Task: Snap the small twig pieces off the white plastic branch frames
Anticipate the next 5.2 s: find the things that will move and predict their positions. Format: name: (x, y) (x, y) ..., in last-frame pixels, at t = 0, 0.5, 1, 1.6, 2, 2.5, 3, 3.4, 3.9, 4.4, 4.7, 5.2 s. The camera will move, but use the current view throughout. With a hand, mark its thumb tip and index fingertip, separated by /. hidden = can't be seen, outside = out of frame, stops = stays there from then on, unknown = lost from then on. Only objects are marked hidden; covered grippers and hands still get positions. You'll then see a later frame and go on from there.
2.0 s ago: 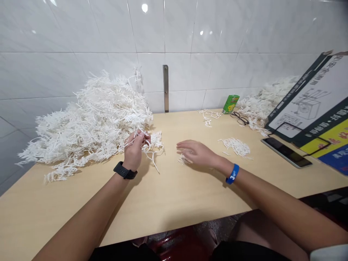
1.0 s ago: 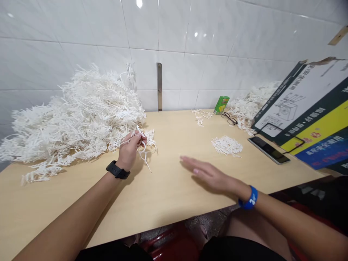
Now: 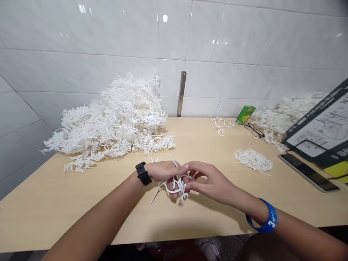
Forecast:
bare white plastic branch frame: (175, 186) (218, 123) (230, 124) (230, 124) (230, 124) (230, 124) (230, 124) (230, 124) (230, 124) (230, 124) hidden hidden
white plastic branch with twigs: (166, 142) (167, 142) (167, 142) (168, 137) (169, 140) (179, 130) (200, 145) (202, 152) (190, 143) (187, 144) (186, 146) (185, 148)
left hand: (190, 165)/(188, 192) (169, 134)/(177, 135) (166, 148)/(165, 141) (166, 141)/(167, 142) (166, 147)/(164, 139) (158, 145)/(158, 140) (159, 142)/(151, 130) (164, 140)/(158, 130) (187, 160)/(188, 151) (182, 155)/(183, 148) (182, 154)/(185, 156) (183, 152)/(184, 157)
right hand: (186, 183)/(182, 179) (233, 115)/(233, 116) unknown

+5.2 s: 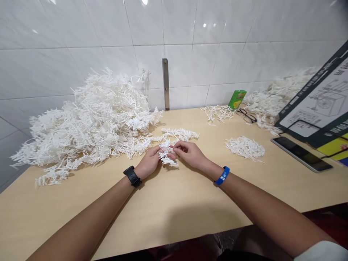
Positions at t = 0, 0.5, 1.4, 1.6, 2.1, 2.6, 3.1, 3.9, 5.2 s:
left hand: (167, 150)/(169, 155) (164, 147)/(169, 148) (172, 155)/(172, 158) (169, 155)/(169, 160) (175, 158)/(174, 166) (167, 151)/(163, 158) (175, 157)/(173, 163) (168, 150)/(165, 157) (174, 158)/(175, 151)
right hand: (175, 150)/(175, 153) (176, 150)/(176, 149) (173, 153)/(173, 155) (171, 157)/(174, 159) (173, 158)/(180, 163) (178, 149)/(181, 156) (171, 151)/(176, 161) (181, 144)/(180, 149) (181, 143)/(184, 147)

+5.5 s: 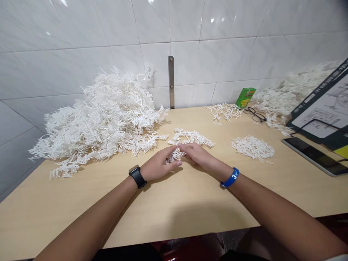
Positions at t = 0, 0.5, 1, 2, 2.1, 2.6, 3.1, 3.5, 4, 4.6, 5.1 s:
white plastic branch with twigs: (181, 145) (179, 146) (179, 146) (178, 154) (177, 154) (177, 157) (176, 156) (170, 153) (176, 153) (177, 152) (178, 158)
left hand: (181, 161)/(183, 149) (176, 155)/(179, 149) (172, 152)/(174, 151) (180, 157)/(176, 163) (181, 158)/(179, 164) (180, 160)/(177, 166) (178, 153)/(172, 162) (169, 149)/(165, 154) (173, 152)/(170, 160) (175, 148)/(173, 158) (178, 148)/(169, 162)
right hand: (178, 145)/(183, 155) (177, 156)/(181, 159) (179, 150)/(183, 157) (176, 153)/(181, 162) (177, 153)/(180, 164) (177, 157)/(188, 164) (180, 153)/(186, 160) (186, 145)/(194, 154) (185, 138)/(188, 149) (174, 154)/(183, 162) (177, 155)/(177, 163)

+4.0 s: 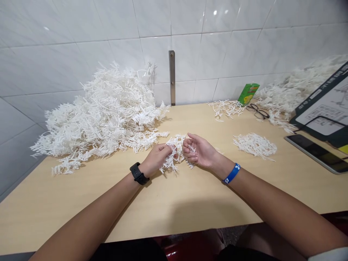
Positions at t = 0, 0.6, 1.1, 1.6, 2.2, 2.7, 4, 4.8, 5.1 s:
white plastic branch with twigs: (177, 150) (179, 149) (180, 155) (177, 153) (177, 152) (178, 150) (187, 149) (185, 152) (179, 157)
left hand: (174, 149)/(171, 157) (176, 145)/(174, 155) (179, 145)/(170, 159) (177, 147)/(168, 158) (173, 141)/(172, 152) (179, 146)/(175, 149) (176, 147)/(173, 150) (173, 142)/(177, 144) (175, 150)/(175, 152)
right hand: (187, 135)/(189, 146) (176, 151)/(185, 159) (178, 152)/(178, 160) (178, 152)/(179, 161) (184, 143)/(186, 152) (178, 149)/(181, 156) (194, 129)/(203, 139) (198, 136)/(195, 141) (171, 144)/(174, 152)

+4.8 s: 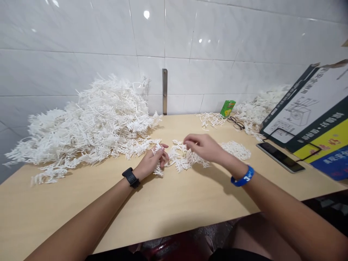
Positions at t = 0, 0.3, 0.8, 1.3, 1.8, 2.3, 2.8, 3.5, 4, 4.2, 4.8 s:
white plastic branch with twigs: (177, 157) (171, 162) (173, 162) (173, 165) (169, 163) (169, 161) (164, 160) (170, 163) (167, 160) (168, 162) (170, 164)
left hand: (166, 148)/(169, 150) (168, 155)/(167, 158) (171, 156)/(169, 154) (171, 155)/(163, 164) (169, 153)/(166, 162) (170, 154)/(166, 163) (162, 147)/(160, 154) (170, 154)/(168, 161) (165, 147)/(163, 154) (169, 150)/(167, 159) (171, 155)/(166, 164)
right hand: (188, 142)/(185, 147) (164, 149)/(167, 157) (170, 150)/(172, 155) (169, 154)/(177, 161) (176, 147)/(177, 156) (168, 152)/(172, 159) (175, 148)/(180, 155) (168, 153)/(177, 162) (176, 147)/(177, 153) (172, 145)/(173, 159) (164, 156)/(169, 166)

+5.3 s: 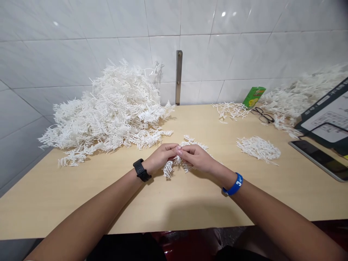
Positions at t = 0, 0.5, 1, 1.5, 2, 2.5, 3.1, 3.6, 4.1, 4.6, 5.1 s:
white plastic branch with twigs: (178, 159) (174, 154) (180, 157) (177, 158) (180, 158) (184, 156) (182, 160) (187, 162) (188, 165) stops
left hand: (185, 149)/(175, 157) (176, 138)/(168, 148) (183, 145)/(175, 155) (178, 140)/(169, 152) (182, 144)/(174, 154) (168, 135)/(159, 144) (169, 137)/(172, 142) (180, 142)/(178, 148) (181, 151)/(180, 157) (179, 144)/(174, 151) (181, 151)/(178, 154)
right hand: (178, 151)/(187, 161) (186, 145)/(190, 152) (177, 148)/(184, 159) (188, 144)/(195, 153) (178, 148)/(185, 161) (227, 121)/(232, 125) (181, 144)/(183, 152) (177, 145)/(180, 152) (178, 146)/(188, 156) (181, 145)/(185, 149) (177, 146)/(183, 156)

